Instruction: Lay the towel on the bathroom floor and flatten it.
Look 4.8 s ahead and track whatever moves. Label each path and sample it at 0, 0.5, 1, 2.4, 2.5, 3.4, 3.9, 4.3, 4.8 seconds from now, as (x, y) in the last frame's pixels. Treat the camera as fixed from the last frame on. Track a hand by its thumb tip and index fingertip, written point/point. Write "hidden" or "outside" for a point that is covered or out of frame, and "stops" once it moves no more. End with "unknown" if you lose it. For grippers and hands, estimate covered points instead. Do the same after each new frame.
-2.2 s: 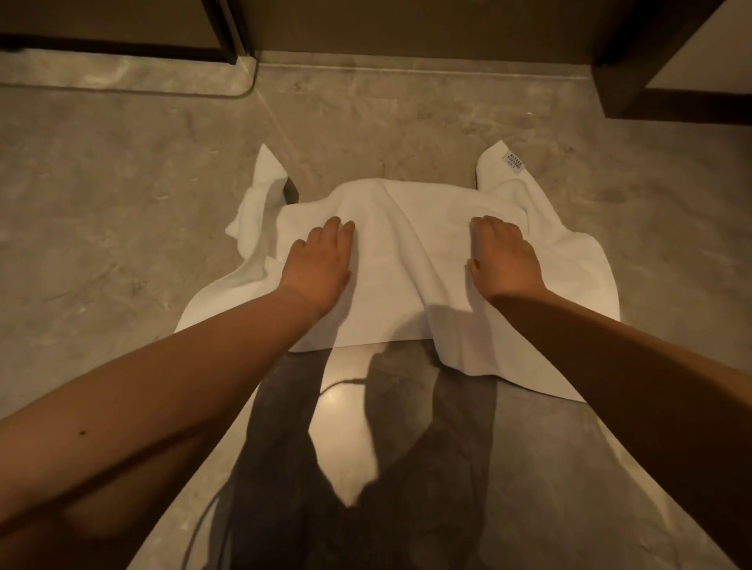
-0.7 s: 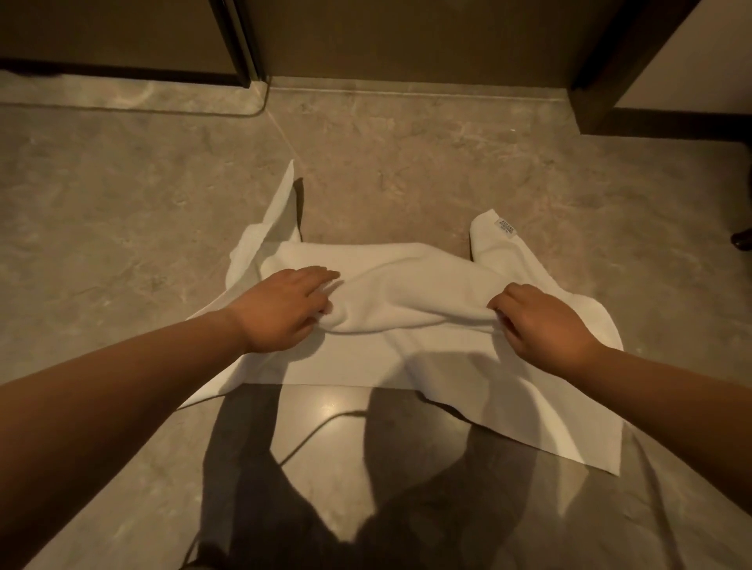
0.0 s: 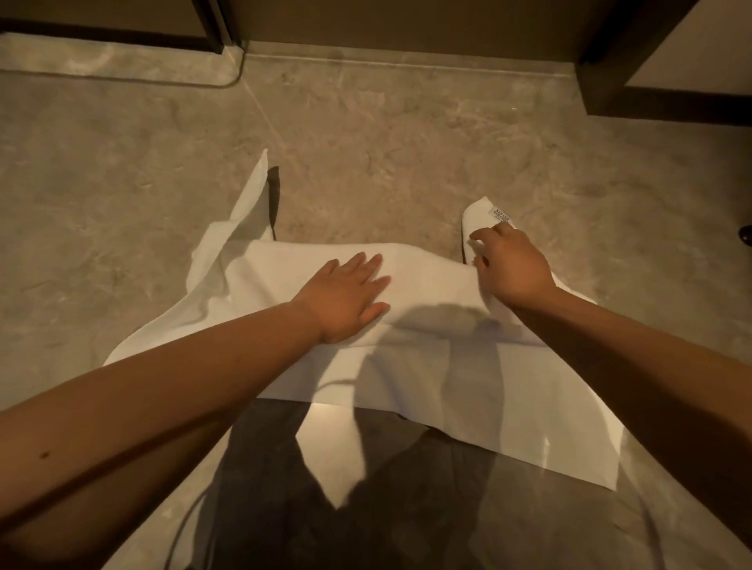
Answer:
white towel: (382, 329) (378, 341) (375, 365) (380, 355) (379, 355) (378, 334) (391, 309) (400, 292) (391, 291)
left hand: (384, 303)/(389, 269) (371, 323)/(387, 290) (364, 358)/(383, 331) (333, 302)/(347, 291) (346, 315)/(352, 291) (391, 327)/(390, 279) (413, 309)/(411, 251) (428, 288)/(424, 233) (427, 323)/(438, 282)
right hand: (480, 253)/(477, 236) (511, 254)/(515, 254) (585, 249)/(589, 246) (511, 208)/(516, 215) (511, 204)/(513, 209) (445, 303)/(470, 260) (456, 269)/(479, 230) (464, 252)/(486, 213) (519, 336)/(549, 288)

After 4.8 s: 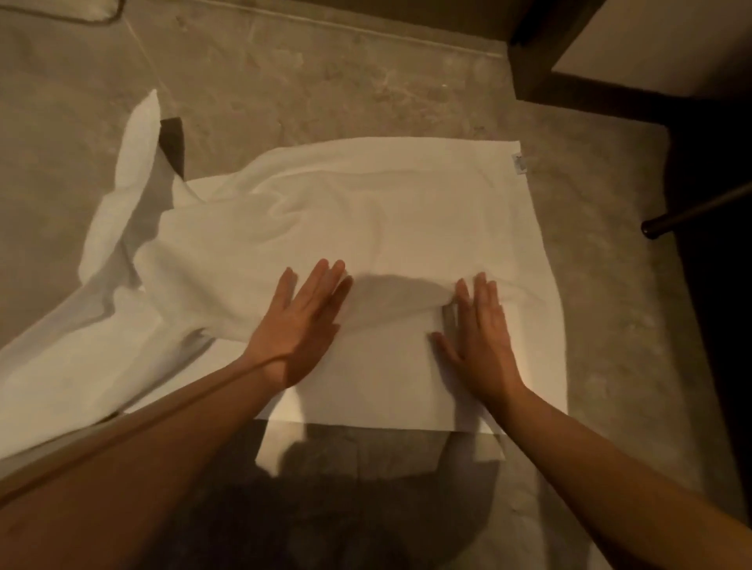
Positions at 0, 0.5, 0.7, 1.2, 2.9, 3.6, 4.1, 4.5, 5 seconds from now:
white towel: (300, 282) (295, 285) (291, 295) (294, 311) (296, 308) (303, 309) (300, 301) (295, 287) (287, 279)
left hand: (337, 317)/(350, 272) (376, 369)/(396, 326) (378, 392)/(399, 345) (380, 433)/(400, 374) (25, 259)/(30, 230) (110, 292)/(94, 237) (111, 305)/(103, 254) (111, 307)/(99, 251) (109, 307)/(95, 249)
right hand: (434, 329)/(464, 280) (442, 359)/(473, 312) (448, 376)/(478, 322) (473, 402)/(510, 348) (142, 384)/(128, 322) (183, 311)/(189, 261) (170, 215)/(194, 181) (173, 168)/(194, 146) (165, 172)/(174, 132)

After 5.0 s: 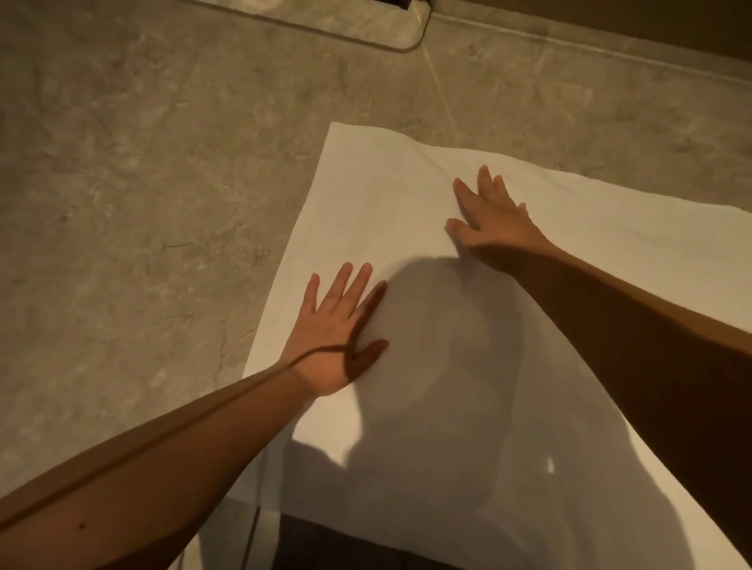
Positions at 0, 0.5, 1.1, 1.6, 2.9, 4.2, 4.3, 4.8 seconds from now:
white towel: (564, 358) (557, 357) (535, 336) (556, 358) (559, 367) (607, 306) (606, 302) (611, 282)
left hand: (385, 337)/(381, 280) (381, 323)/(376, 268) (380, 322)/(378, 267) (376, 320)/(373, 265) (464, 476)/(447, 380) (498, 385)/(499, 305) (501, 380)/(502, 301) (513, 364)/(512, 285)
right hand: (449, 217)/(460, 177) (438, 260)/(463, 212) (360, 218)/(367, 169) (529, 244)/(547, 205) (625, 532)/(645, 441) (675, 441)/(697, 373) (678, 435)/(699, 368) (686, 410)/(708, 347)

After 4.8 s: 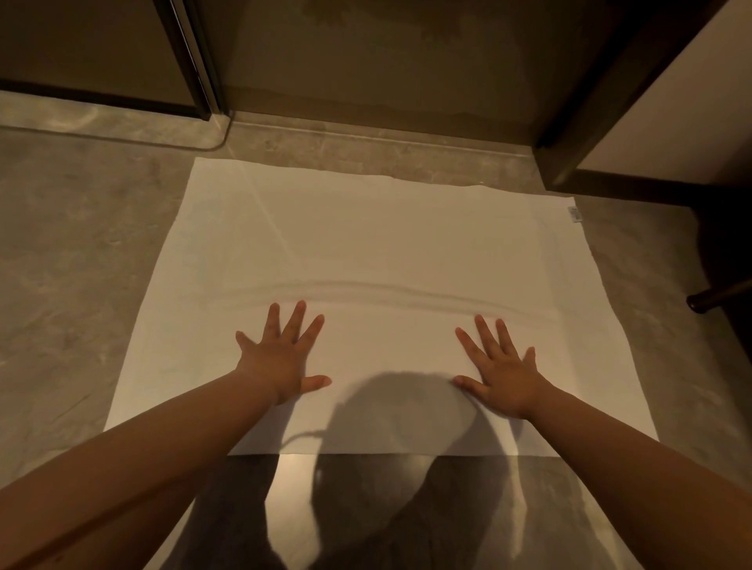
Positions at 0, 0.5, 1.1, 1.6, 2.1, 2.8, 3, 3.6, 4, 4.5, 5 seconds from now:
left hand: (329, 379)/(319, 316) (333, 370)/(321, 306) (334, 363)/(322, 302) (322, 381)/(312, 316) (320, 397)/(309, 320) (329, 373)/(307, 291) (329, 373)/(306, 291) (329, 369)/(306, 288) (327, 371)/(306, 289) (353, 331)/(339, 275) (352, 333)/(337, 278)
right hand: (452, 377)/(459, 328) (454, 366)/(461, 318) (453, 358)/(461, 313) (452, 376)/(466, 326) (448, 346)/(483, 302) (445, 355)/(480, 295) (446, 355)/(480, 294) (445, 352)/(480, 292) (445, 351)/(481, 292) (372, 315)/(380, 275) (460, 310)/(484, 282)

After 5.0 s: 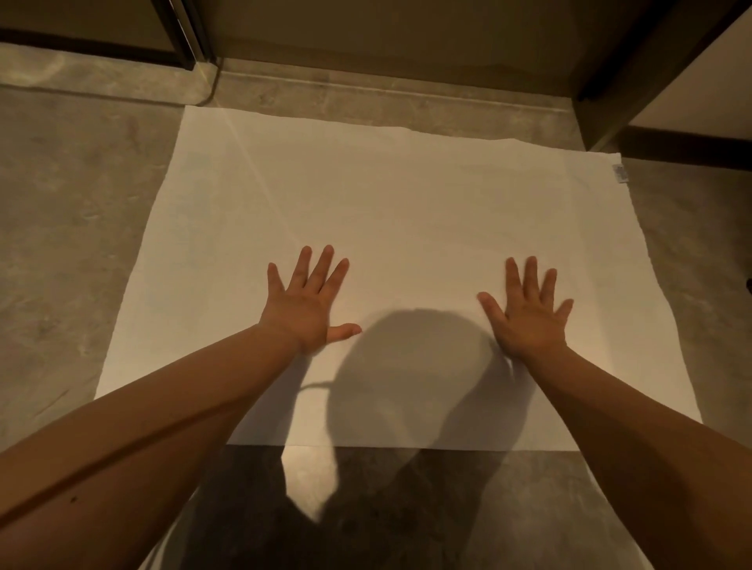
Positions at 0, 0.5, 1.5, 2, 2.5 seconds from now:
white towel: (402, 264) (403, 270) (417, 278) (408, 286) (415, 274)
left hand: (359, 321)/(342, 258) (333, 375)/(330, 321) (240, 407)/(228, 351) (191, 427)/(182, 364) (302, 392)/(295, 335)
right hand: (482, 295)/(511, 263) (460, 349)/(477, 306) (308, 391)/(326, 329) (233, 404)/(245, 340) (371, 372)/(393, 317)

